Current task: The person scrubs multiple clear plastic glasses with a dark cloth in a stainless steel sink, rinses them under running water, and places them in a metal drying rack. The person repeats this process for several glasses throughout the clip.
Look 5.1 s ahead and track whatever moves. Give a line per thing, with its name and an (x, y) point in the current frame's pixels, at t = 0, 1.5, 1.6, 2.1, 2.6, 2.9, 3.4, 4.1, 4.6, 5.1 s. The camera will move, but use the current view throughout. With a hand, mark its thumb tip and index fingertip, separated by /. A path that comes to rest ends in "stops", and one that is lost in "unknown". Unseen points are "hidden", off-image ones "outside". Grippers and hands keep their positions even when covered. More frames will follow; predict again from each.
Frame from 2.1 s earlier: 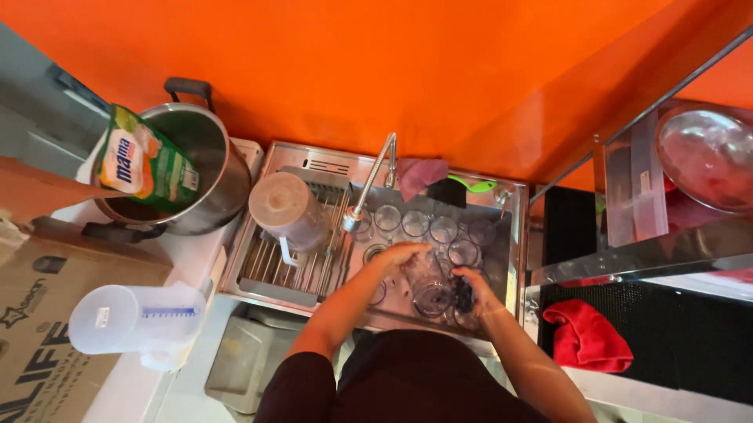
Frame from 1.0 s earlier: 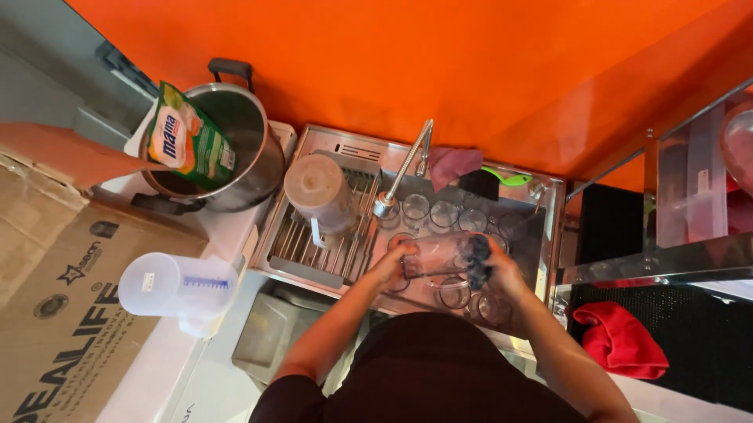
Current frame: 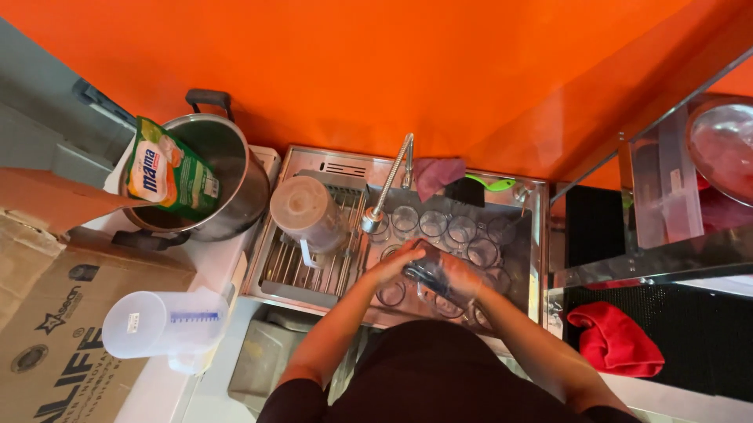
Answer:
clear mug with handle: (433, 269) (438, 263) (440, 264) (445, 268) (450, 275) (439, 276) (435, 261) (452, 237) (455, 225) (462, 238)
dark scrubbing cloth: (426, 269) (435, 274) (440, 278) (442, 279) (471, 278) (466, 280) (490, 245) (478, 211) (472, 216) (494, 222)
left hand: (427, 254)/(429, 240) (425, 271)/(423, 224) (421, 268)/(420, 222) (428, 269)/(426, 227) (433, 286)/(437, 244) (432, 232)/(442, 242) (436, 251)/(413, 245) (438, 230)/(440, 254) (436, 220)/(442, 241) (429, 203)/(432, 231)
right hand: (432, 274)/(422, 257) (439, 286)/(429, 258) (446, 283)/(438, 266) (443, 264)/(430, 251) (468, 310)/(461, 266) (469, 305)/(461, 270) (472, 264)/(485, 242) (465, 222)/(477, 208) (463, 228)/(475, 200) (503, 211)/(497, 206)

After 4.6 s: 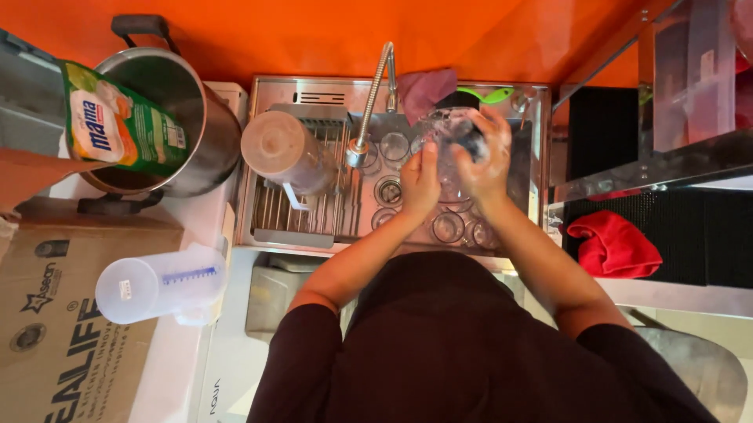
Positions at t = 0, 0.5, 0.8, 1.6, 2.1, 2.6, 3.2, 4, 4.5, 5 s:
clear mug with handle: (448, 150) (456, 164) (449, 174) (465, 157) (456, 183) (462, 194) (424, 195) (381, 208) stops
dark scrubbing cloth: (466, 137) (491, 142) (458, 174) (491, 171) (487, 222) (491, 225) (445, 196) (406, 208) (466, 208) (471, 239)
clear mug with handle: (386, 221) (386, 221) (386, 221) (386, 221) (386, 221) (383, 220) (369, 222) (357, 226) (447, 178) (445, 191)
left hand: (427, 147)/(435, 170) (418, 128)/(423, 160) (425, 133)/(436, 156) (464, 186)/(439, 197) (406, 198)/(399, 182) (376, 214)/(379, 213) (360, 219)/(358, 220) (343, 230)/(339, 229) (426, 156)/(426, 154) (421, 158)/(434, 177)
right hand: (457, 153)/(469, 119) (501, 128)/(495, 123) (474, 151)/(456, 151) (493, 154)/(490, 148) (482, 197)/(486, 197) (482, 217)/(494, 208) (440, 196)/(446, 196) (393, 204)/(403, 199) (485, 175)/(460, 180) (468, 195)/(449, 218)

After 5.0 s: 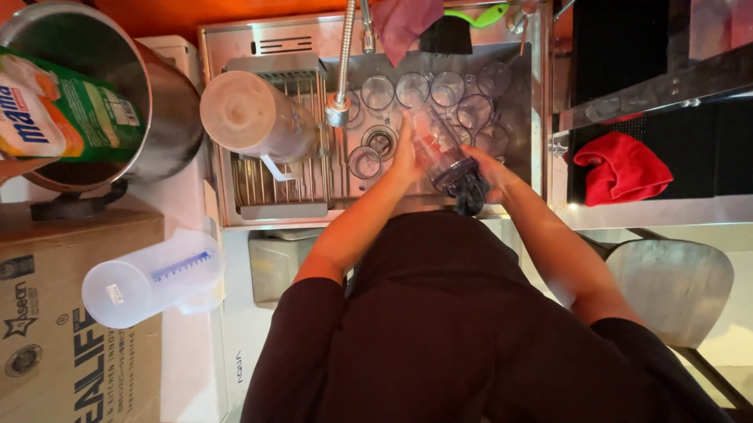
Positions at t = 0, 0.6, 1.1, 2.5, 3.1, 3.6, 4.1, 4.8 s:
dark scrubbing cloth: (468, 190) (481, 149) (463, 152) (459, 131) (454, 166) hidden hidden hidden
clear mug with handle: (438, 147) (420, 136) (424, 147) (452, 156) (461, 190) (468, 185) (444, 183) (420, 173)
left hand: (406, 107)/(422, 125) (404, 83)/(436, 100) (408, 103)/(413, 107) (455, 173)/(428, 172) (482, 200)/(468, 195) (474, 185)/(470, 194) (458, 194)/(459, 188) (447, 188)/(451, 194)
right hand: (462, 143)/(443, 170) (475, 135)/(496, 124) (455, 145)/(449, 132) (462, 153)/(455, 139) (449, 160)/(436, 162) (454, 164)/(434, 153) (462, 180)/(444, 172) (464, 201)/(439, 160)

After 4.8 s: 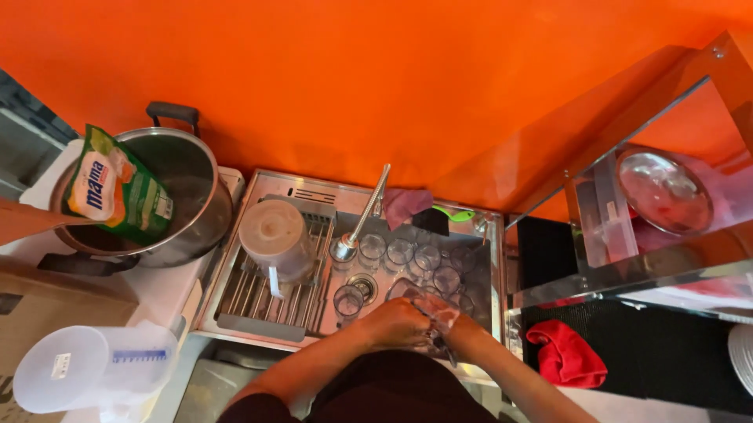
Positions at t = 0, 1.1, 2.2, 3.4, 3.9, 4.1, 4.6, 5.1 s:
dark scrubbing cloth: hidden (445, 329) (456, 289) (462, 291) (455, 284) (444, 293) (434, 299) (471, 312)
clear mug with handle: (415, 304) (411, 305) (428, 285) (442, 296) (440, 317) (438, 313) (453, 328) (452, 321)
left hand: (429, 332)/(431, 337) (419, 336)/(409, 326) (435, 289)/(434, 305) (421, 275)/(420, 298) (428, 278)/(420, 291) (425, 275)/(413, 289) (443, 332)/(419, 320) (447, 326)/(417, 318)
right hand: (440, 350)/(422, 309) (440, 336)/(428, 307) (453, 281)/(459, 278) (472, 285)/(465, 272) (469, 267)/(455, 264) (460, 275)/(447, 275) (444, 295)/(441, 297) (462, 306)/(469, 298)

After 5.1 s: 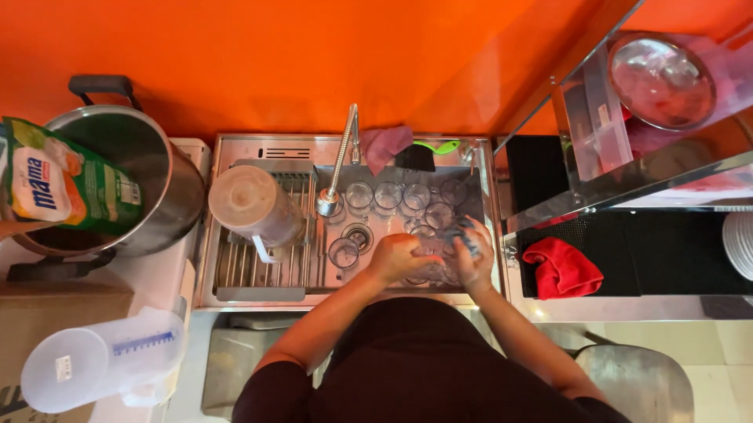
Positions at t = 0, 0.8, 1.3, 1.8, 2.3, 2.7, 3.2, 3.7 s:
dark scrubbing cloth: (464, 239) (444, 226) (461, 237) (509, 257) (505, 252) (493, 251) (465, 251) (430, 261)
clear mug with handle: (445, 250) (449, 225) (420, 234) (391, 234) (376, 230) stops
clear mug with handle: (415, 269) (415, 269) (415, 269) (415, 269) (415, 269) (412, 268) (412, 251) (415, 242)
left hand: (440, 256)/(409, 253) (449, 245)/(429, 254) (412, 241)/(403, 259) (383, 240)/(378, 255) (387, 249)/(383, 260) (407, 273)/(397, 278) (402, 253)/(392, 262) (399, 203)/(412, 227)
right hand: (454, 233)/(460, 225) (448, 214)/(430, 220) (459, 221)/(466, 223) (511, 240)/(511, 244) (499, 241)/(501, 246) (485, 241)/(488, 245) (457, 246)/(460, 242) (438, 240)/(422, 247)

